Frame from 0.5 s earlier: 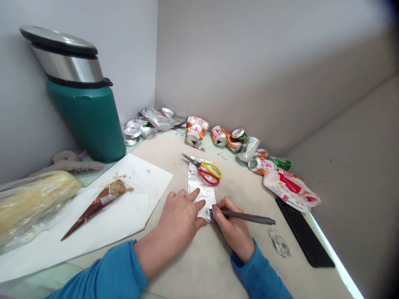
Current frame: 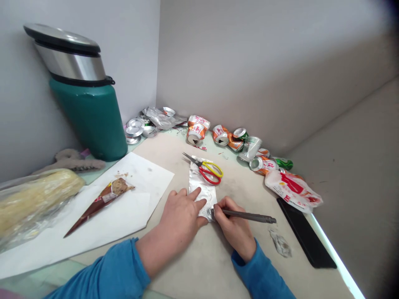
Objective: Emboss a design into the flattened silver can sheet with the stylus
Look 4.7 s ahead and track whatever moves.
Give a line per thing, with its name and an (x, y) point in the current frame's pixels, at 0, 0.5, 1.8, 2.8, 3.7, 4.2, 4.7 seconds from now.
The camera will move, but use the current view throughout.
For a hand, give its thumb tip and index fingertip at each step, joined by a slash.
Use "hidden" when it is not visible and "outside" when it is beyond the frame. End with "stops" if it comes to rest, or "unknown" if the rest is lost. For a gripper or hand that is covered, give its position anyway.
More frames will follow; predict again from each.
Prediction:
dark gray stylus pen: (245, 215) (247, 213) (244, 216) (245, 215) (253, 217) (254, 219) (263, 221)
flattened silver can sheet: (203, 190) (203, 191) (203, 191) (204, 191) (204, 190) (203, 190) (211, 180)
left hand: (205, 219)/(205, 208) (205, 219)/(204, 208) (205, 220)/(204, 208) (205, 218)/(205, 207) (204, 218)/(205, 207) (204, 219)/(206, 206) (187, 207)/(187, 188)
right hand: (214, 205)/(219, 214) (215, 205)/(220, 215) (214, 207)/(219, 217) (214, 207)/(220, 217) (220, 205)/(223, 215) (221, 202)/(223, 211) (228, 199)/(229, 206)

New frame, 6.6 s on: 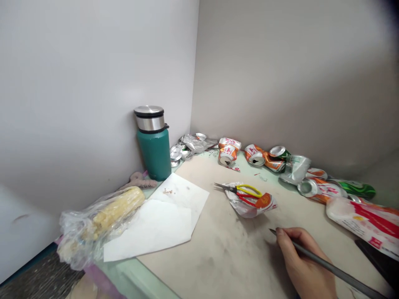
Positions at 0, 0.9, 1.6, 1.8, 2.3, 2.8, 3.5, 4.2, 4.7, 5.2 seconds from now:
dark gray stylus pen: (325, 265) (315, 258) (321, 263) (347, 279) (376, 280) (337, 256) (316, 264) (311, 261) (315, 264) (304, 257)
flattened silver can sheet: (250, 204) (250, 204) (250, 204) (250, 204) (250, 199) (246, 221) (243, 223) (244, 219) (243, 215) (243, 215)
right hand: (277, 229)/(280, 239) (278, 231)/(281, 239) (278, 230)/(281, 238) (283, 229)/(285, 239) (307, 226)/(306, 239) (289, 226)/(284, 234) (272, 243)/(270, 252) (267, 239)/(267, 250) (265, 237)/(270, 250) (260, 239)/(266, 251)

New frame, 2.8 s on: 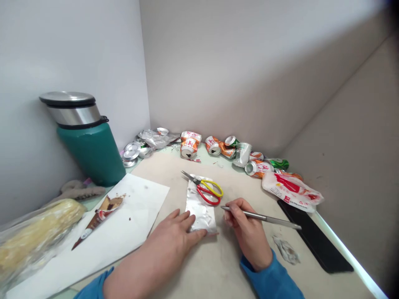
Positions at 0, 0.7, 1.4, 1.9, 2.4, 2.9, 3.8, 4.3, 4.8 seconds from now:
dark gray stylus pen: (261, 218) (248, 228) (245, 227) (248, 228) (243, 224) (240, 223) (240, 223) (240, 225) (241, 227)
left hand: (197, 243)/(210, 235) (203, 280)/(209, 236) (207, 235)/(210, 235) (207, 235)/(210, 228) (208, 237)/(210, 224) stops
right hand: (232, 203)/(229, 211) (219, 222)/(218, 229) (215, 219)/(216, 228) (216, 217)/(219, 228) (213, 220)/(217, 229) stops

